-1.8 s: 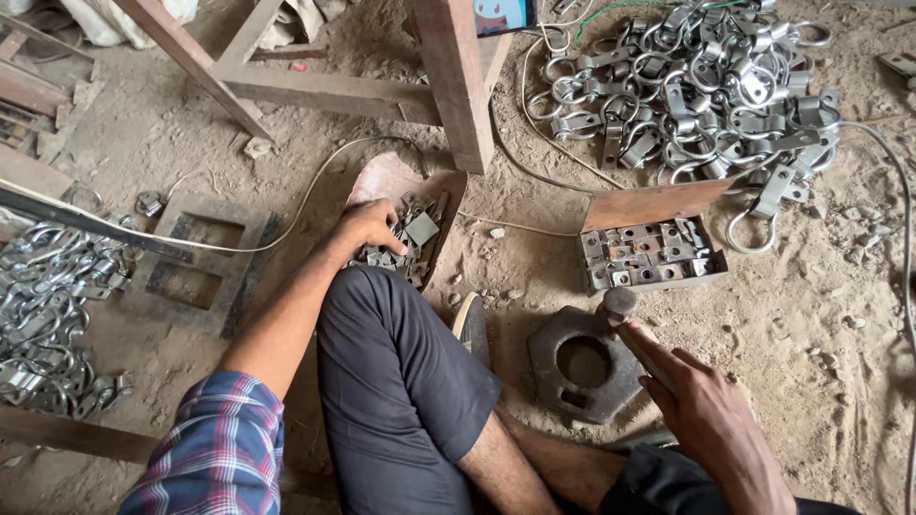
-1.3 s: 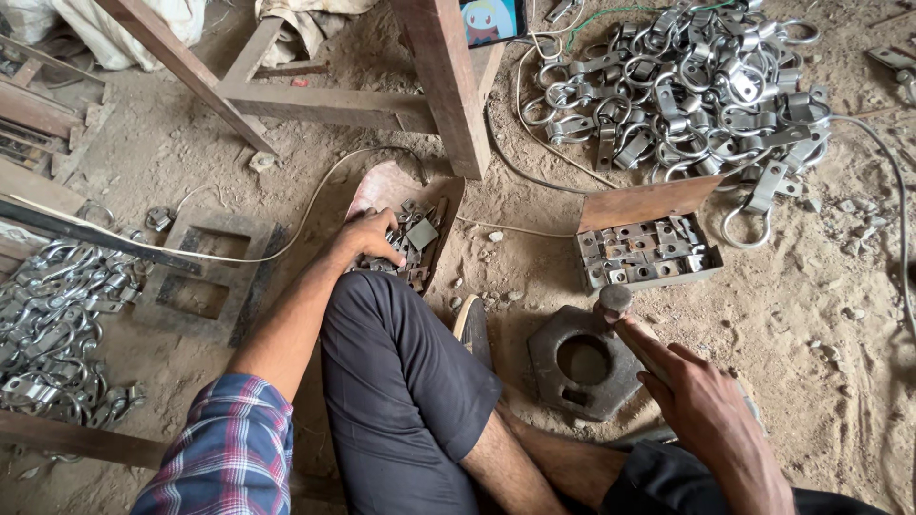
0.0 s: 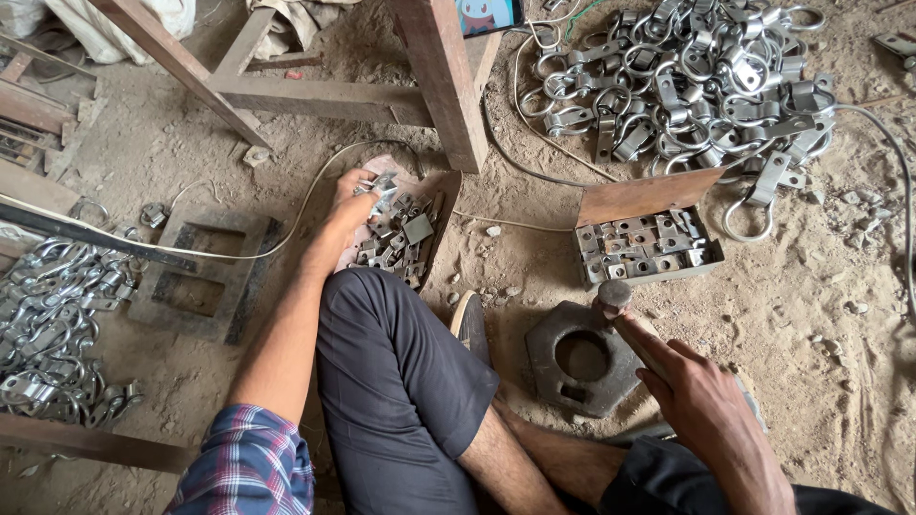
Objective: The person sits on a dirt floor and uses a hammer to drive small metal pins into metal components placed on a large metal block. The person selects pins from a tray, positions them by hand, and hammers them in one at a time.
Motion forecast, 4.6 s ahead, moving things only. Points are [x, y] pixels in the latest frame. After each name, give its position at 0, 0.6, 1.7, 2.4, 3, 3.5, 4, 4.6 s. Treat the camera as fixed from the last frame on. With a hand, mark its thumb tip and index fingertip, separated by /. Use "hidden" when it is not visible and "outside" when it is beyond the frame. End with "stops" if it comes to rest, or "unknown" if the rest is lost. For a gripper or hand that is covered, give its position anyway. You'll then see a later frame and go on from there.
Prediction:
small square metal plate with a hole: hidden hidden hidden [489, 203] [574, 294] [568, 294] [568, 296] [570, 314]
handful of small metal plates: [381, 190] [392, 200] [422, 206] [468, 202] hidden hidden hidden [559, 297]
left hand: [381, 195]/[378, 182] [383, 191]/[382, 187] [415, 215]/[424, 195] [479, 218]/[478, 213] [571, 303]/[576, 288] [571, 301]/[571, 284] [567, 304]/[571, 291] [564, 307]/[569, 299]

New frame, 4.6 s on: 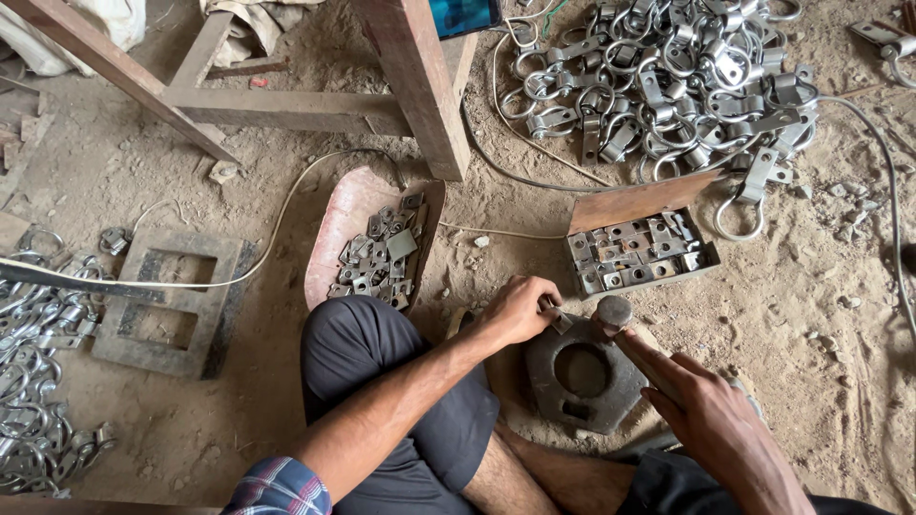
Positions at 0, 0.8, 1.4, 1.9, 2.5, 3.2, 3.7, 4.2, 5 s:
wooden-handled hammer: [637, 351] [640, 351] [639, 350] [638, 348] [638, 348] [641, 352] [644, 354] [650, 356] [671, 326]
left hand: [552, 314]/[556, 305] [554, 307]/[558, 299] [545, 305]/[546, 290] [540, 298]/[546, 288] [549, 307]/[548, 292] [552, 309]/[549, 294] [554, 311]/[551, 294] [557, 305]/[554, 294] [523, 272]/[537, 262]
right hand: [636, 389]/[623, 332] [643, 389]/[627, 329] [640, 390]/[628, 333] [638, 388]/[627, 333] [638, 390]/[628, 332] [646, 394]/[675, 347] [654, 393]/[683, 359] [663, 392]/[664, 344] [650, 364]/[660, 325]

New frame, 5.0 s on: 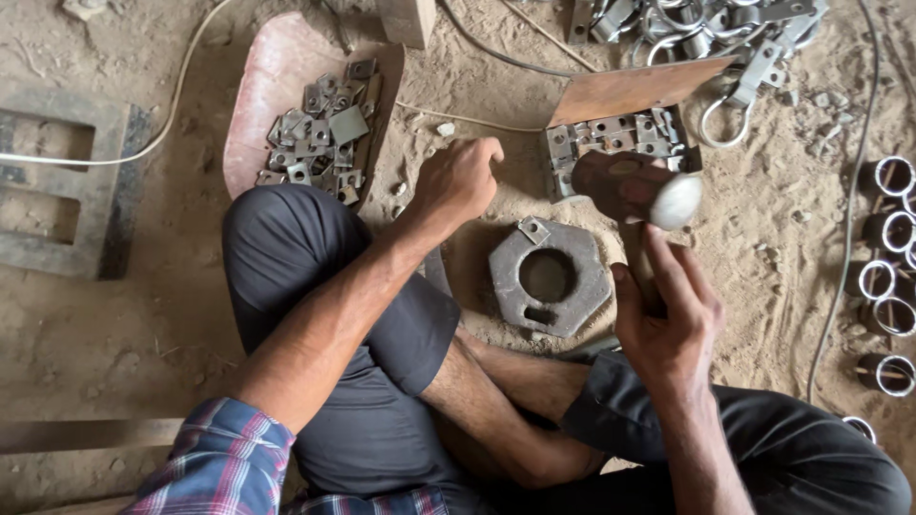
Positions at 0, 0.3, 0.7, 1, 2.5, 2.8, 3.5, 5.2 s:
wooden-handled hammer: [651, 229] [580, 245] [615, 226] [584, 242] [596, 277] [597, 279] [603, 281] [595, 281]
left hand: [480, 163]/[497, 153] [480, 164]/[494, 157] [493, 198]/[500, 205] [477, 161]/[492, 149] [577, 237]/[570, 213] [585, 243]/[579, 218] [579, 235]/[577, 209] [576, 235]/[567, 205]
right hand: [620, 269]/[642, 228] [582, 277]/[575, 228] [604, 270]/[607, 224] [585, 274]/[581, 229] [720, 301]/[793, 252] unknown

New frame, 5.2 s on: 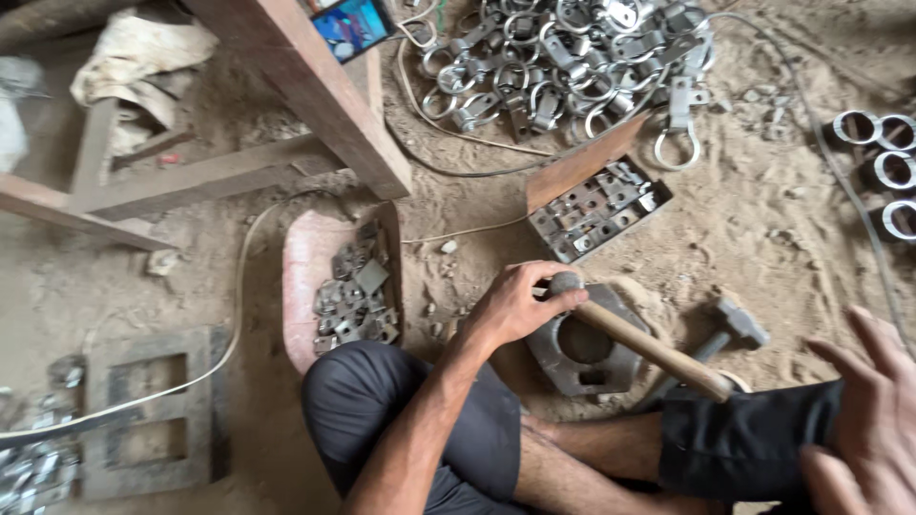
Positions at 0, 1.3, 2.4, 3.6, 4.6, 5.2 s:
wooden-handled hammer: [623, 332] [589, 310] [588, 309] [608, 288] stops
left hand: [586, 298]/[571, 273] [569, 270]/[551, 270] [575, 272]/[559, 272] [531, 292]/[531, 277] [539, 298]/[529, 276] [534, 299]/[518, 273]
right hand: [804, 447]/[824, 342] [595, 342]/[592, 290] [597, 337]/[584, 282] [621, 318]/[599, 276] stops

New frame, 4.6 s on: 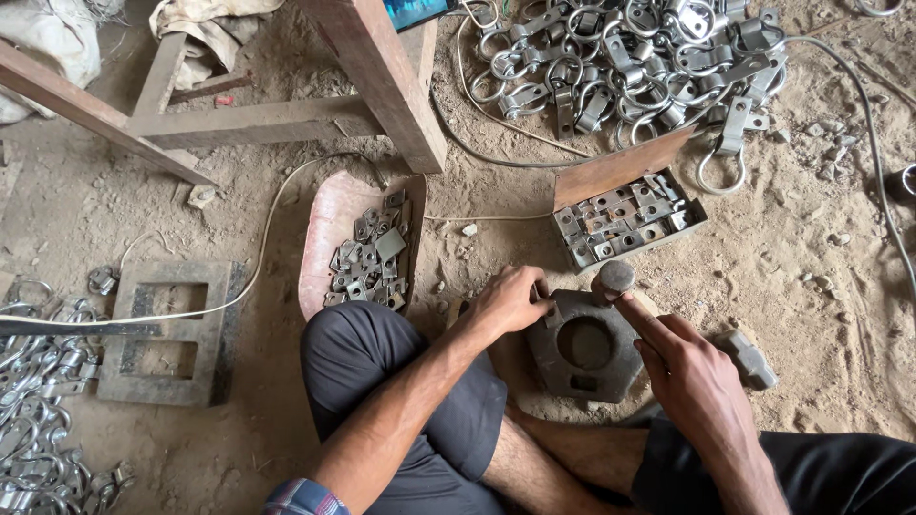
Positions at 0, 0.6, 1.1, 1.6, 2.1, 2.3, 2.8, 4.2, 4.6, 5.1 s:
wooden-handled hammer: [633, 310] [630, 307] [621, 315] [588, 314] [597, 314] [575, 337] [584, 314] [584, 319] [582, 320] [566, 318]
small square metal plate with a hole: [542, 298] [553, 311] [539, 310] [539, 310] [539, 310] [539, 310] [539, 310] [539, 310] [527, 305] [521, 290]
left hand: [552, 308]/[546, 283] [547, 308]/[536, 278] [523, 255]/[527, 258] [509, 267]/[521, 255] [511, 262]/[523, 253] [515, 273]/[524, 263] [513, 270]/[520, 262] [508, 278]/[521, 268] [530, 290]/[539, 289] [521, 297]/[536, 286]
right hand: [639, 345]/[624, 296] [638, 341]/[622, 292] [627, 345]/[612, 302] [601, 349]/[582, 305] [602, 351]/[592, 305] [598, 368]/[568, 323] [590, 348]/[578, 304] [591, 354]/[578, 307] [588, 353]/[573, 306] [581, 352]/[559, 306]

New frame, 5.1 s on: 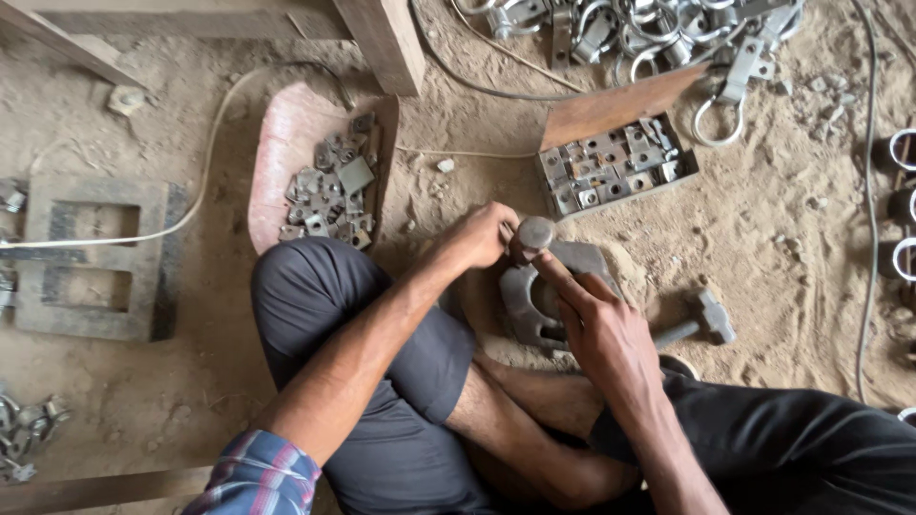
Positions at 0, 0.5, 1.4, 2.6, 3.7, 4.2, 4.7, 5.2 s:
wooden-handled hammer: [551, 269] [548, 275] [551, 276] [550, 276] [595, 262] [551, 266] [588, 276] [595, 263]
small square metal plate with a hole: [510, 237] [513, 244] [508, 245] hidden [526, 261] [518, 266] [511, 270] [517, 263]
left hand: [498, 244]/[514, 234] [488, 252]/[514, 234] [478, 247]/[500, 234] [475, 250]/[500, 232] [487, 239]/[501, 235] [485, 244]/[489, 235] [505, 277]/[511, 261] [490, 257]/[508, 258]
right hand: [564, 305]/[545, 256] [560, 313]/[542, 260] [561, 314]/[544, 257] [559, 315]/[543, 259] [598, 299]/[591, 252] [561, 309]/[545, 257] [594, 316]/[583, 260] [599, 299]/[589, 250]

